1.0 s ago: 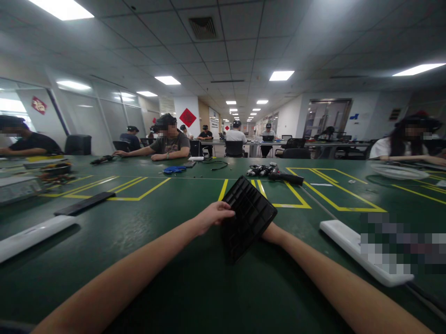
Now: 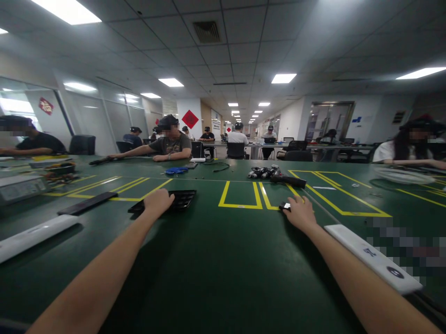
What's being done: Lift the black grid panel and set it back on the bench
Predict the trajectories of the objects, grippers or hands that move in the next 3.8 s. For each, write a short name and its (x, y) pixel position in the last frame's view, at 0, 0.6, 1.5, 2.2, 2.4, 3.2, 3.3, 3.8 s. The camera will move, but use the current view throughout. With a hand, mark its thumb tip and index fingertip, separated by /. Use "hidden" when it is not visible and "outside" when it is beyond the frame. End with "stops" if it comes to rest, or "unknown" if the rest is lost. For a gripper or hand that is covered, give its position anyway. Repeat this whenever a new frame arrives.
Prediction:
black grid panel: (166, 201) (169, 203) (171, 204) (230, 197) (252, 212) (253, 219) stops
small black device with white label: (288, 208) (294, 210) (288, 207) (258, 211) hidden hidden hidden hidden
left hand: (176, 195)/(169, 200) (220, 205)/(216, 209) (170, 188)/(167, 192) (223, 200)/(218, 203) (243, 214)/(237, 210) (232, 211)/(228, 214) (234, 214)/(231, 214) (240, 216)/(235, 216)
right hand: (285, 208)/(287, 200) (259, 214)/(255, 209) (286, 210)/(289, 207) (258, 216)/(256, 206) (251, 219)/(246, 209) (249, 222)/(241, 209) (248, 223)/(240, 210) (246, 223)/(238, 215)

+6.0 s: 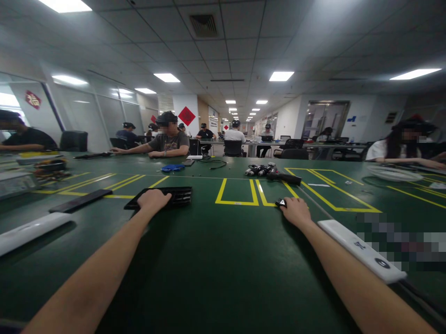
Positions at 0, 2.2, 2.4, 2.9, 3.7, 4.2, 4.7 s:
black grid panel: (162, 198) (246, 209) (250, 212) (246, 215) stops
left hand: (170, 194)/(160, 199) (233, 209)/(228, 203) (239, 216)/(233, 207) (230, 210)/(226, 206) (228, 207)/(230, 207) (232, 208)/(228, 213) (228, 214)/(230, 217)
right hand: (282, 206)/(284, 202) (244, 211)/(238, 198) (247, 215)/(239, 199) (241, 219)/(232, 206) (243, 219)/(232, 204) (243, 219)/(233, 206) (243, 219)/(233, 208)

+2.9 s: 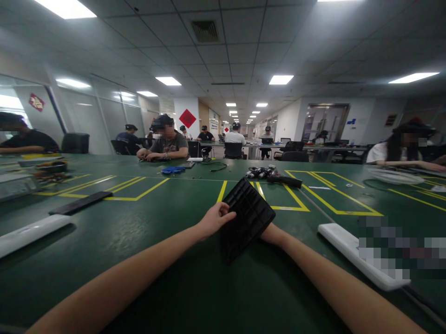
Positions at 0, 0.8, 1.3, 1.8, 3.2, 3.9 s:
black grid panel: (247, 219) (247, 218) (247, 218) (248, 218) (247, 218) (163, 197)
left hand: (231, 213)/(227, 209) (229, 211)/(231, 210) (233, 212)/(229, 217) (229, 217)/(231, 220) (237, 223)/(234, 213) (168, 198)/(157, 202)
right hand: (242, 223)/(233, 209) (244, 223)/(234, 208) (244, 223)/(234, 210) (244, 223)/(234, 211) (244, 224)/(234, 210) (279, 208)/(280, 202)

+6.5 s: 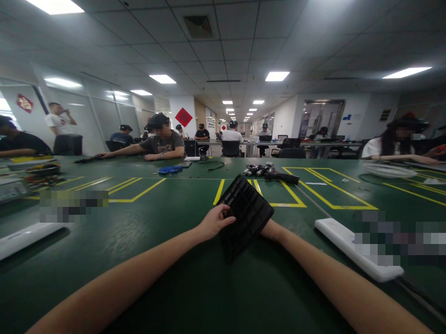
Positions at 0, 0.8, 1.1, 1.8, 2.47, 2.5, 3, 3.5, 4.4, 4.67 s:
black grid panel: (245, 217) (241, 218) (242, 218) (242, 218) (242, 218) (242, 218) (235, 209) (160, 203) (165, 204) (165, 204)
left hand: (235, 220)/(231, 212) (224, 207)/(222, 212) (225, 211)/(223, 217) (228, 217)/(227, 223) (224, 213)/(223, 212) (224, 212)/(222, 211) (223, 212)/(219, 206) (170, 201)/(159, 205) (214, 213)/(208, 215) (169, 186)/(170, 188)
right hand: (241, 221)/(232, 214) (238, 223)/(229, 210) (238, 223)/(228, 214) (240, 224)/(231, 217) (238, 224)/(229, 215) (238, 224)/(229, 215) (241, 220)/(235, 210) (276, 207)/(277, 202) (252, 217)/(250, 216) (253, 217)/(250, 216)

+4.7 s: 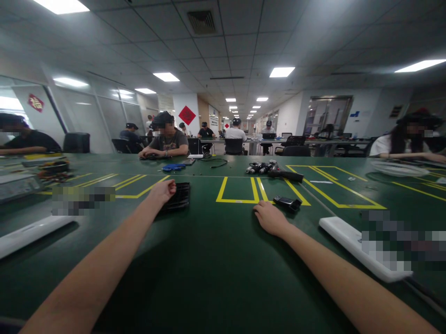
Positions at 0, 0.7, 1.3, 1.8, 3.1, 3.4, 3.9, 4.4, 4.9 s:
black grid panel: (169, 198) (163, 195) (239, 202) (244, 214) (245, 215) (245, 213) (243, 215) (179, 192) (173, 195)
small black device with white label: (287, 203) (279, 199) hidden hidden hidden hidden hidden (281, 199) (280, 199)
left hand: (172, 181)/(172, 182) (166, 196)/(159, 199) (228, 204)/(224, 199) (216, 204)/(217, 202) (232, 208)/(227, 213) (226, 211)/(225, 208) (232, 220)/(228, 211) (185, 194)/(175, 197) (193, 192)/(193, 194)
right hand: (256, 212)/(253, 211) (279, 203)/(283, 200) (245, 210)/(242, 198) (242, 219)/(234, 200) unknown

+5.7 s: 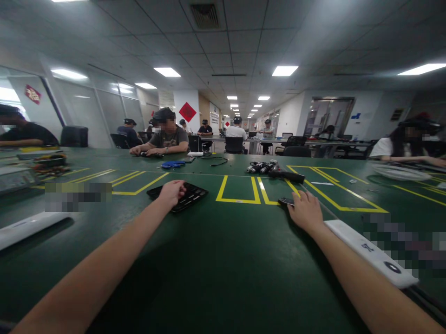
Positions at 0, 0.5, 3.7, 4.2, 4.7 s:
black grid panel: (178, 195) (182, 196) (254, 225) (245, 210) (152, 197)
left hand: (190, 183)/(190, 186) (184, 197)/(175, 201) (230, 211)/(228, 211) (230, 214)/(225, 206) (163, 194)/(153, 198)

